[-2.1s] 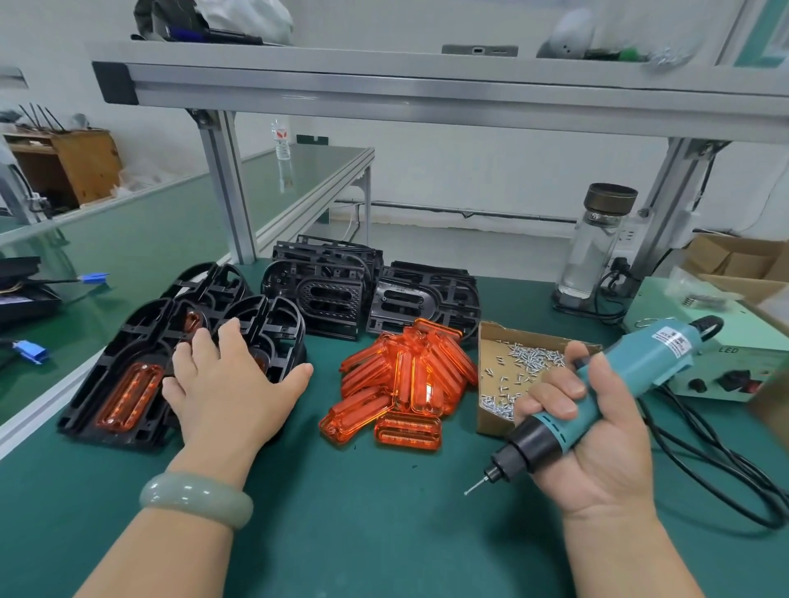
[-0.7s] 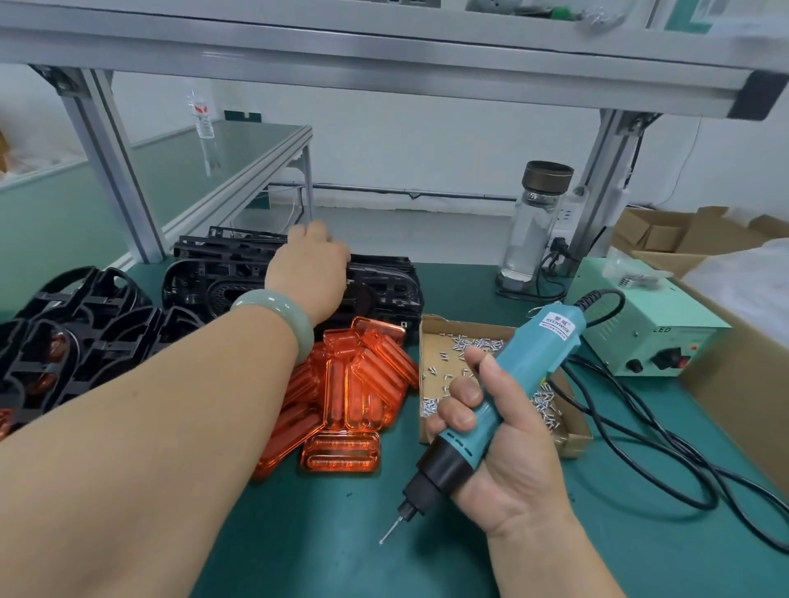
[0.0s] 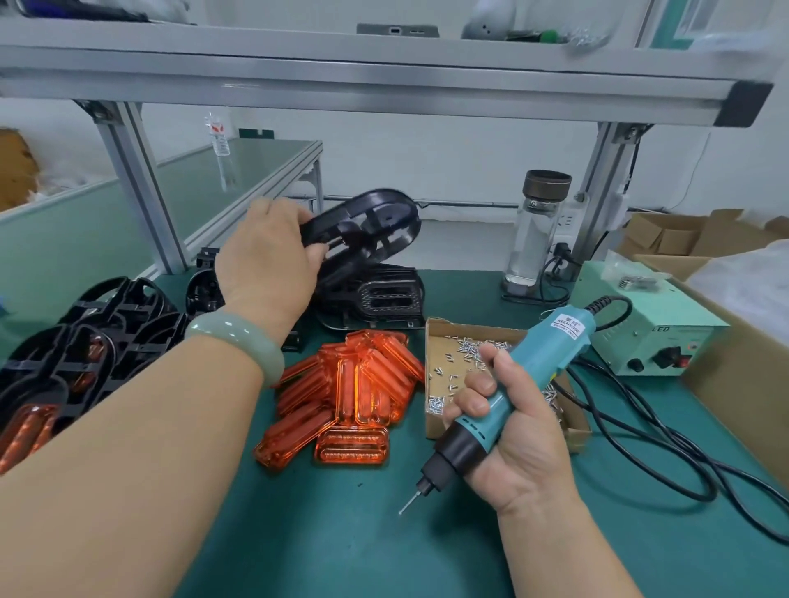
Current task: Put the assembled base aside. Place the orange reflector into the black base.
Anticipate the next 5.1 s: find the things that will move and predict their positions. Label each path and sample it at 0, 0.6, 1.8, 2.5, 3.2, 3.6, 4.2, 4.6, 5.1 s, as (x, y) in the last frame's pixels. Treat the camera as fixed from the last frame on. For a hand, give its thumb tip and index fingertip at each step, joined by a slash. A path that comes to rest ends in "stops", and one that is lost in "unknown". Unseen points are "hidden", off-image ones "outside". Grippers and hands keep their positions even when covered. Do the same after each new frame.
teal electric screwdriver: (512, 395) (560, 392) (530, 402) (520, 401) (523, 397) (515, 402) stops
black plastic base: (345, 240) (348, 421) (404, 551) stops
orange reflector: hidden hidden (327, 392) (317, 368) (367, 357) (361, 401) (340, 470) (360, 550) (355, 547)
left hand: (321, 236)/(307, 215) (311, 384)/(313, 360) (351, 410)/(347, 394) (352, 382)/(333, 333) (364, 358)/(374, 359) (341, 397)/(383, 413) (337, 441)/(344, 450) (363, 506)/(361, 516) (364, 497)/(367, 498)
right hand: (491, 350)/(484, 346) (553, 343)/(539, 344) (531, 350)/(510, 346) (518, 351)/(499, 350) stops

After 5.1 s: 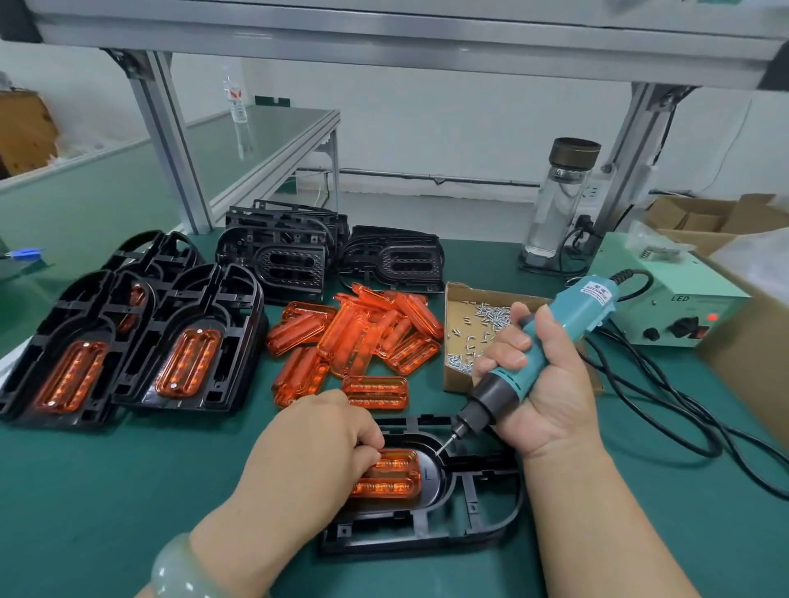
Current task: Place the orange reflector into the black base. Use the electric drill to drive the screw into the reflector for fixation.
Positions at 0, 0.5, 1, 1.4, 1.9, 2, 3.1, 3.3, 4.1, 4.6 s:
teal electric screwdriver: (538, 358) (536, 357) (536, 356) (541, 355) (539, 356) (540, 356) (554, 352) (558, 351) (554, 350) (549, 349)
left hand: (388, 433)/(390, 435) (398, 455)/(403, 444) (378, 450)/(386, 440) (371, 466)/(380, 451) (383, 462)/(393, 455) (375, 447)/(382, 447) (476, 334)/(499, 312) (496, 353)/(470, 321) (488, 339)/(492, 344) (466, 300)/(471, 301)
right hand: (535, 305)/(518, 307) (533, 306)/(515, 308) (534, 307)/(516, 307) (539, 304)/(520, 305) (538, 306)/(519, 306) (538, 306)/(519, 305) (557, 300)/(536, 299) (563, 300)/(542, 297) (558, 300)/(536, 295) (552, 302)/(529, 299)

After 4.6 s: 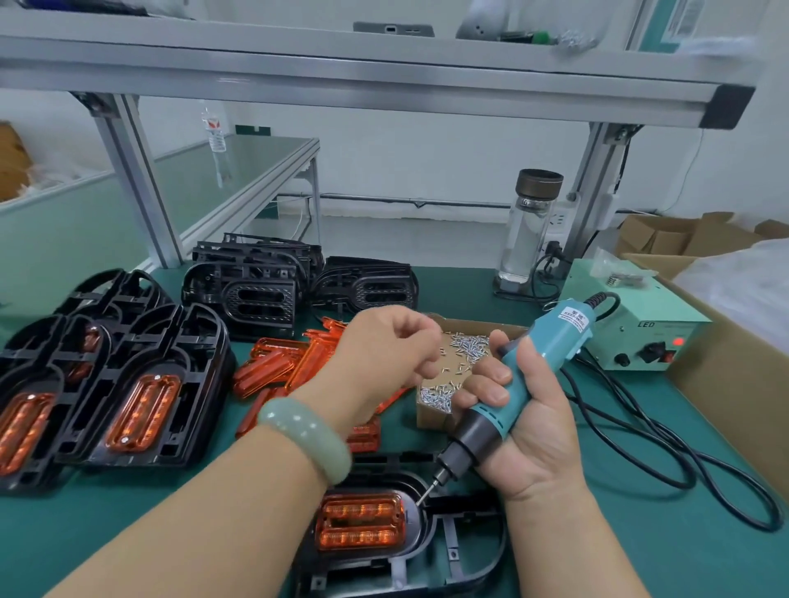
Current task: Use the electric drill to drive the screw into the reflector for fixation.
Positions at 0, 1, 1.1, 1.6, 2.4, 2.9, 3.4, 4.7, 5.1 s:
teal electric screwdriver: (518, 387) (518, 383) (522, 388) (526, 391) (530, 390) (532, 387) (535, 388) (546, 383) (558, 375)
small silver screw: hidden (373, 436) (377, 442) (382, 438) (381, 440) (382, 439) (381, 434) (394, 444) (410, 457)
left hand: (434, 337)/(440, 338) (346, 438)/(357, 422) (350, 438)/(367, 431) (367, 453)/(381, 451) (364, 458)/(382, 443) (368, 450)/(379, 444) (370, 445)/(375, 433) (370, 455)/(373, 442) (385, 499)/(389, 484)
right hand: (517, 338)/(496, 335) (505, 344)/(498, 343) (512, 344)/(502, 344) (518, 344)/(510, 348) (517, 341)/(512, 343) (516, 344)/(512, 338) (519, 346)/(517, 339) (531, 339)/(522, 342) (535, 330)/(529, 348)

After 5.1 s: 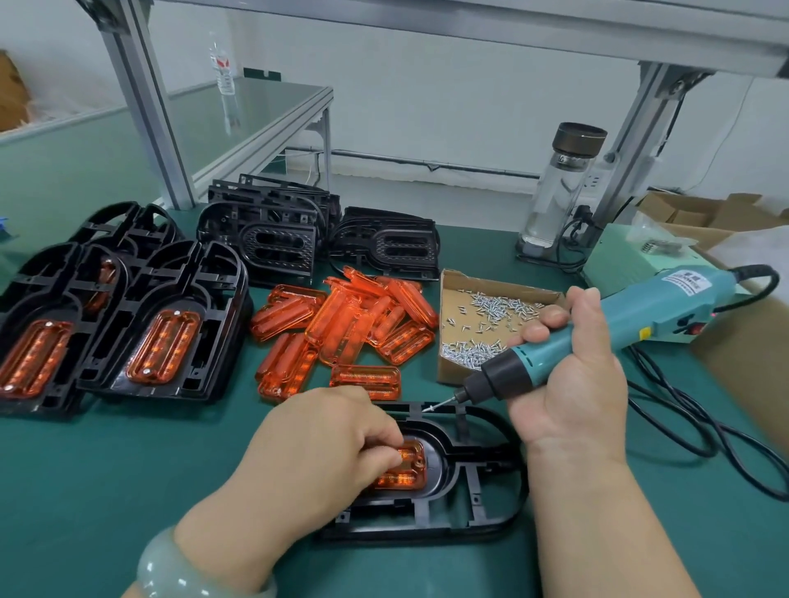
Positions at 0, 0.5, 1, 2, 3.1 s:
teal electric screwdriver: (598, 333) (587, 316) (570, 296) (524, 282) (532, 288)
small silver screw: (428, 409) (433, 436) (426, 449) hidden (421, 460)
right hand: (578, 285)/(569, 303) (546, 281)/(544, 285) (502, 290)/(504, 278) (441, 315)/(439, 283) (443, 325)/(438, 282)

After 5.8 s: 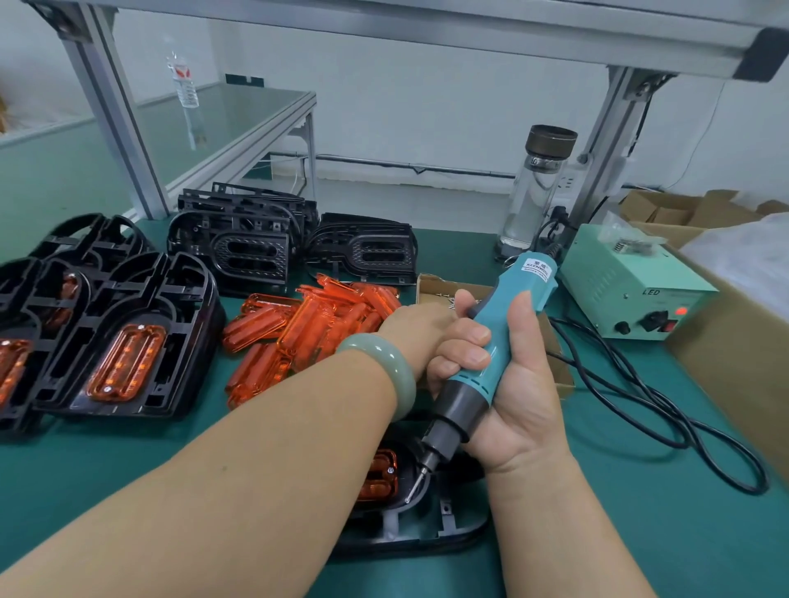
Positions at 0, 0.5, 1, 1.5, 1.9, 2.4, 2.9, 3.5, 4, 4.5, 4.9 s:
teal electric screwdriver: (491, 351) (492, 348) (496, 349) (496, 348) (481, 339) (523, 350) (523, 350) (522, 350) (531, 343) stops
right hand: (536, 305)/(465, 292) (542, 303)/(464, 291) (546, 302)/(469, 292) (527, 283)/(466, 293) (498, 297)/(479, 295) (526, 298)/(511, 298) (525, 297)/(517, 307) (520, 296)/(515, 303) (515, 296)/(515, 295) (513, 299)/(512, 288) (525, 296)/(523, 300)

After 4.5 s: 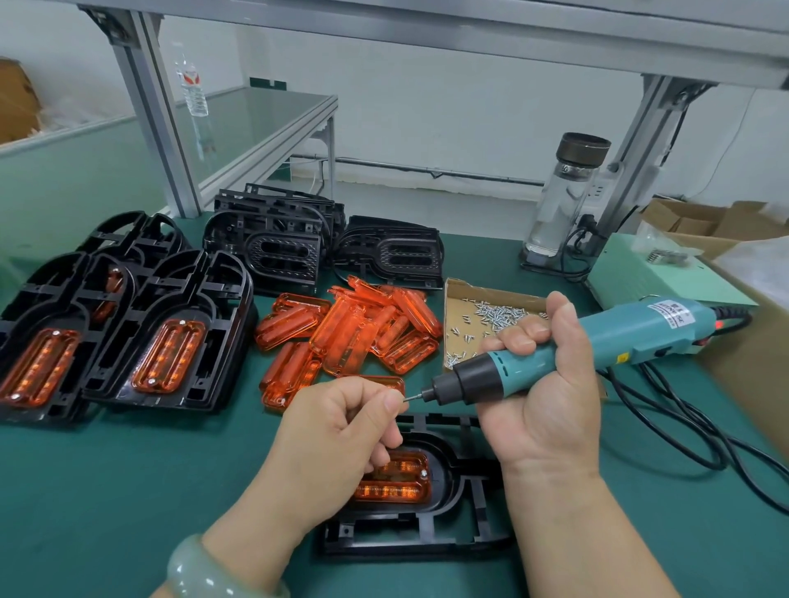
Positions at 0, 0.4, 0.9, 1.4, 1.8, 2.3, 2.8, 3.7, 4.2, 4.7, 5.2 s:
teal electric screwdriver: (573, 349) (575, 353) (570, 354) (590, 353) (584, 348) (560, 345) (547, 328) (526, 303) (493, 287) (503, 293) (510, 304)
black plastic base: (422, 487) (422, 487) (422, 487) (422, 487) (456, 482) stops
orange reflector: (387, 476) (387, 476) (387, 476) (387, 476) (423, 470) stops
small silver screw: (424, 473) (424, 473) (424, 473) (424, 473) (460, 467) stops
small silver screw: (404, 399) (401, 400) (406, 399) (418, 400) (407, 414) (403, 451) (395, 457) (386, 466) (376, 470) stops
left hand: (394, 392)/(398, 429) (393, 399)/(407, 394) (400, 407)/(408, 410) (376, 484)/(372, 457) (410, 487)/(413, 435) (408, 497)/(408, 448) (406, 490)/(404, 444) (409, 490)/(402, 446) (412, 487)/(406, 469) (414, 489)/(398, 461) (415, 490)/(397, 464)
right hand: (556, 306)/(553, 295) (567, 304)/(564, 308) (559, 304)/(557, 308) (581, 303)/(576, 313) (558, 299)/(559, 316) (526, 305)/(529, 314) (498, 307)/(501, 304) (449, 305)/(459, 288) (411, 323)/(404, 277) (423, 320)/(428, 288) (426, 329)/(437, 310)

